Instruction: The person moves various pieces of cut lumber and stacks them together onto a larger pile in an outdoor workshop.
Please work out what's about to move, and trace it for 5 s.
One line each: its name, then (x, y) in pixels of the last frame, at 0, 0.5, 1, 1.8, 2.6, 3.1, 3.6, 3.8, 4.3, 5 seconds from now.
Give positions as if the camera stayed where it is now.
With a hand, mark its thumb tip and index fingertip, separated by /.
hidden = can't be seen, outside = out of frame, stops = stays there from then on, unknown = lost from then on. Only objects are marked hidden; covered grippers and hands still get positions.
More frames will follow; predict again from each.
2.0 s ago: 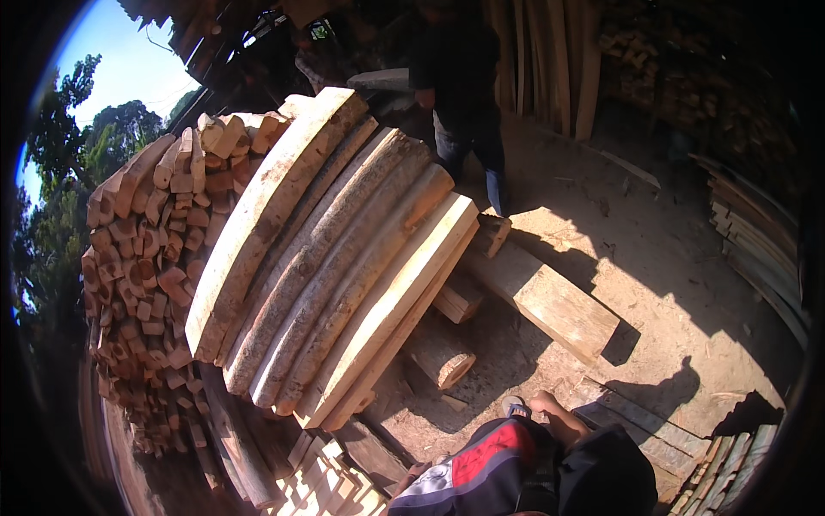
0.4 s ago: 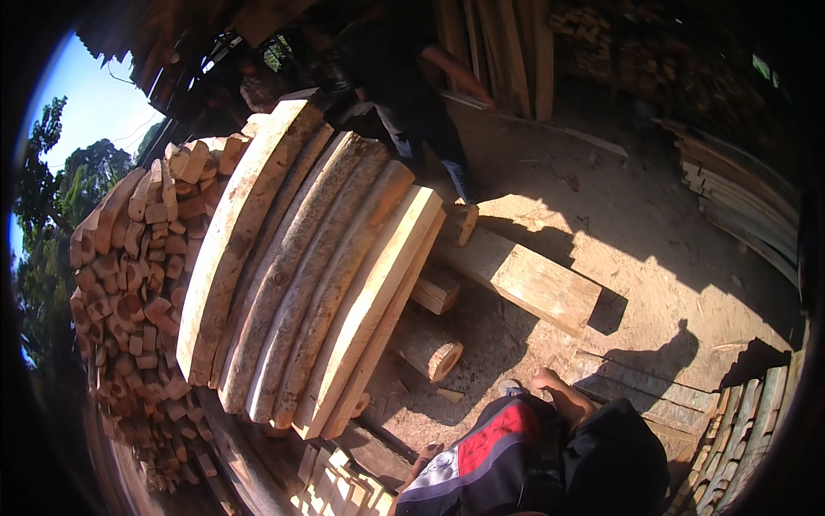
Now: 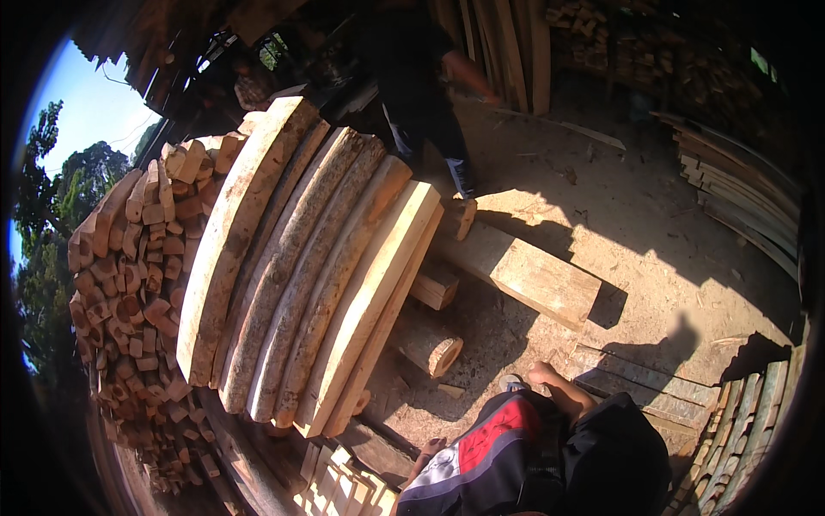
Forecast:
pale tapered plank with a knot and rough bark edge: hidden (535, 130) (535, 130) (535, 130) (535, 130) (535, 130) (535, 130) (535, 130) (548, 209) (383, 459)
left hand: (446, 437)/(447, 441) (444, 437)/(445, 441) (446, 438)/(445, 440) (447, 430)/(445, 434) (393, 357)/(428, 339) (403, 434)/(410, 437) (431, 438)/(436, 438) (424, 458)/(425, 462) (488, 364)/(476, 351) (311, 495)/(316, 479)
right hand: (529, 374)/(534, 374) (532, 374)/(535, 375) (529, 374)/(533, 375) (514, 369)/(515, 374) (423, 367)/(410, 348) (561, 329)/(563, 332) (558, 263)/(568, 266) (593, 185)/(610, 202) (572, 172)/(559, 179) (524, 292)/(512, 294)

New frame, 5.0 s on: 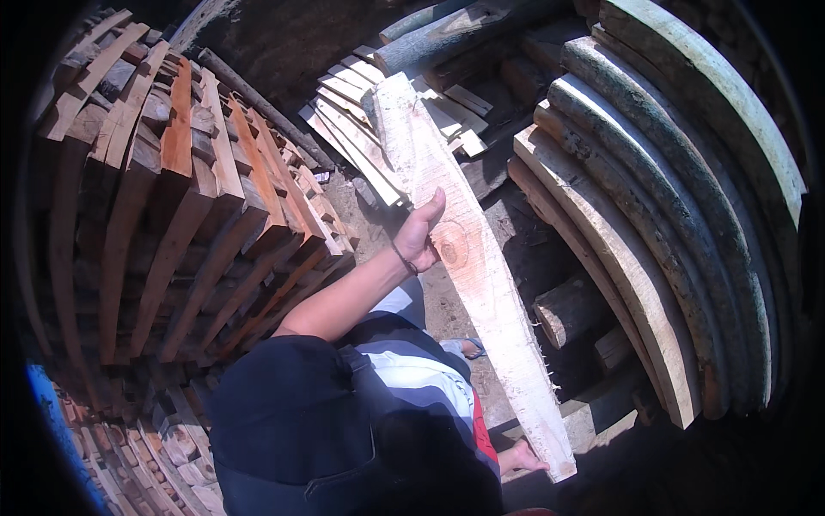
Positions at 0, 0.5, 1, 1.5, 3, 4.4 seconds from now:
pale tapered plank with a knot and rough bark edge: (474, 271) (418, 202) (398, 108) (425, 110) stops
smooth plank with reddish grain lines: hidden hidden hidden hidden (635, 471) (385, 144)
left hand: (443, 188)/(470, 194) (390, 169)/(397, 172) (354, 90)/(351, 97) (429, 270)/(426, 276) (540, 390)/(545, 372) (345, 94)/(341, 103)
right hand: (554, 468)/(561, 447) (539, 325)/(536, 322) (450, 148)/(453, 155) (472, 320)/(474, 328) (639, 468)/(641, 469) (479, 218)/(474, 221)

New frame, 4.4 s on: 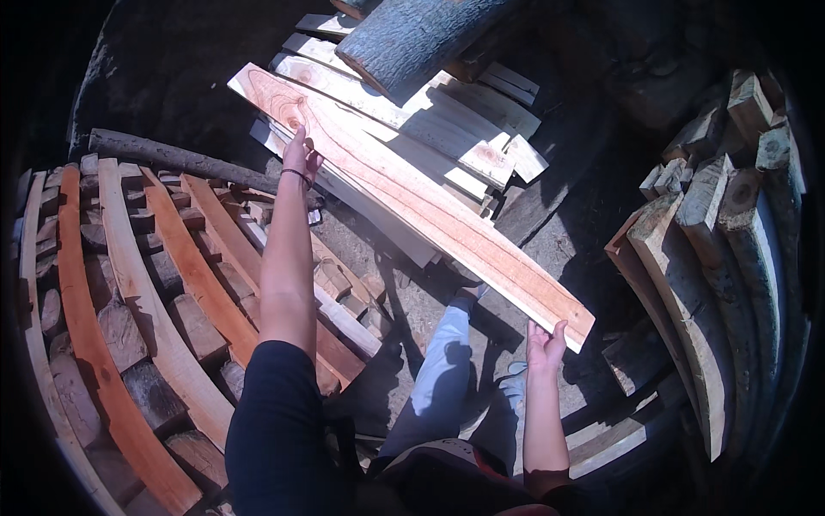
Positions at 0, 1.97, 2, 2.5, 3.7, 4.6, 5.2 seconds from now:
smooth plank with reddish grain lines: (412, 200) (456, 96) stops
long pinkish-tan plank: hidden hidden hidden hidden hidden (677, 506) (642, 446)
left hand: (320, 126)/(317, 138) (425, 222)/(428, 224) (429, 240)/(431, 242) (482, 282)/(477, 289) (531, 376)/(521, 365) outside outside/(618, 508)
right hand: (570, 324)/(559, 315) (561, 213)/(557, 215) (559, 245)/(555, 246) (571, 452)/(568, 449) (604, 490)/(603, 482) outside/(672, 514) outside/(662, 495)

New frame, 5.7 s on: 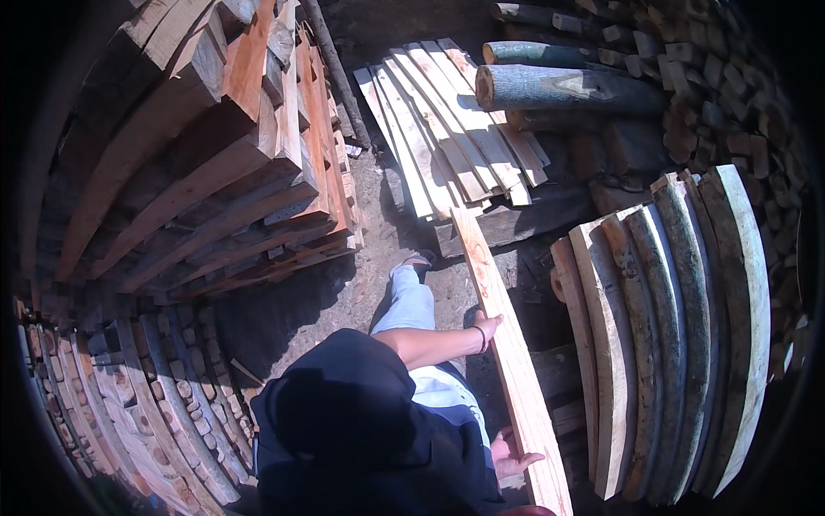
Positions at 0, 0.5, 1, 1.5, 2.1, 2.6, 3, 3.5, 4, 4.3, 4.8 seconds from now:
long pinkish-tan plank: (513, 355) (429, 199) (422, 64) (486, 275) stops
left hand: (499, 313)/(492, 312) (415, 196)/(409, 198) (366, 96)/(360, 105) (447, 279)/(438, 285) (487, 355)/(489, 338) (493, 332)/(493, 320) (487, 348)/(483, 333) (467, 321)/(458, 313) (469, 332)/(463, 321) (462, 330)/(456, 317) (458, 323)/(448, 310)
right hand: (544, 457)/(544, 436) (482, 408)/(482, 412) (451, 236)/(456, 242) (459, 315)/(456, 318) (546, 474)/(546, 464) (399, 437)/(393, 432) (461, 433)/(459, 429) (453, 425)/(448, 422) (440, 428)/(436, 425) (461, 430)/(457, 427) (444, 428)/(440, 425)

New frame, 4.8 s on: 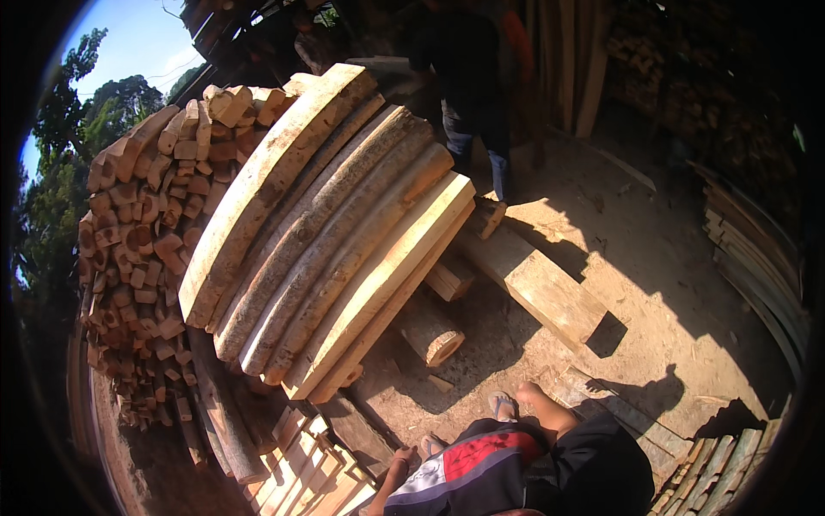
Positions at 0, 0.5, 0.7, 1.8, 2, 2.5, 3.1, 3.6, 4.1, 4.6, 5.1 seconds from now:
pale tapered plank with a knot and rough bark edge: (289, 464) (289, 464) (289, 464) (289, 464) (289, 464) (289, 464) (305, 463) (296, 476) (325, 499) (352, 513) (352, 513)
left hand: (417, 444)/(415, 453) (419, 442)/(416, 447) (415, 441)/(410, 446) (332, 403)/(353, 393) (342, 439)/(353, 435) (388, 500)/(396, 498) (412, 502)/(417, 500) (313, 491)/(321, 479) (326, 492)/(330, 493) outside (352, 486)/(368, 499)
right hand: (518, 394)/(521, 395) (519, 393)/(521, 394) (520, 391)/(522, 392) (482, 362)/(488, 361) (487, 386)/(491, 386) (355, 476)/(361, 469) (334, 457)/(334, 443) (303, 457)/(308, 452) (339, 458)/(352, 447) (342, 455)/(350, 447) (324, 459)/(329, 458)

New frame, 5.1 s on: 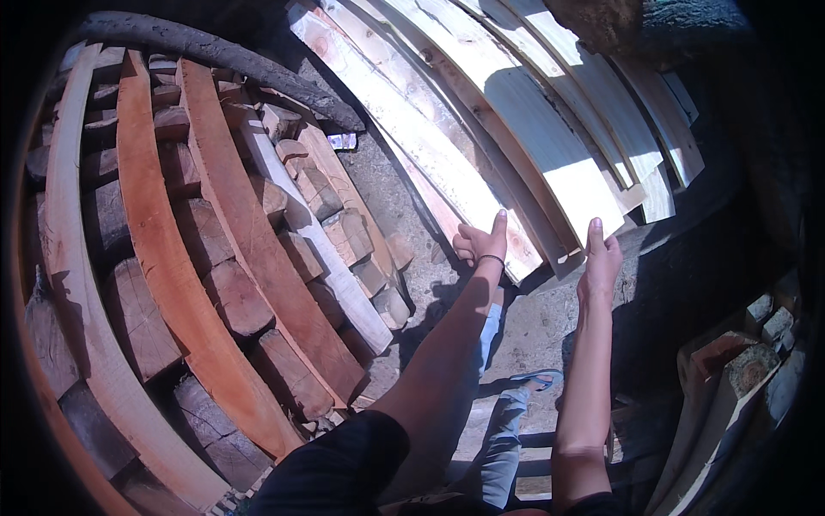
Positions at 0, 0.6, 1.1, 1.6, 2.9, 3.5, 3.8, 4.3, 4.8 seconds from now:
pale flat plank with a ragged edge: (522, 103) (459, 196) (471, 150) (469, 158) (430, 156) hidden hidden hidden hidden
left hand: (499, 212)/(458, 224) (466, 215)/(476, 207) (426, 182)/(411, 193) (456, 165)/(464, 183) (434, 224)/(432, 224) (570, 512)/(586, 497) (560, 443)/(555, 426) (539, 428)/(533, 415) (532, 446)/(532, 431)
right hand: (597, 220)/(594, 234) (559, 410)/(571, 387) (557, 275)/(561, 275) (577, 307)/(561, 300) (517, 311)/(505, 309) (596, 499)/(595, 478) outside (535, 484)/(537, 478) (532, 490)/(530, 484)

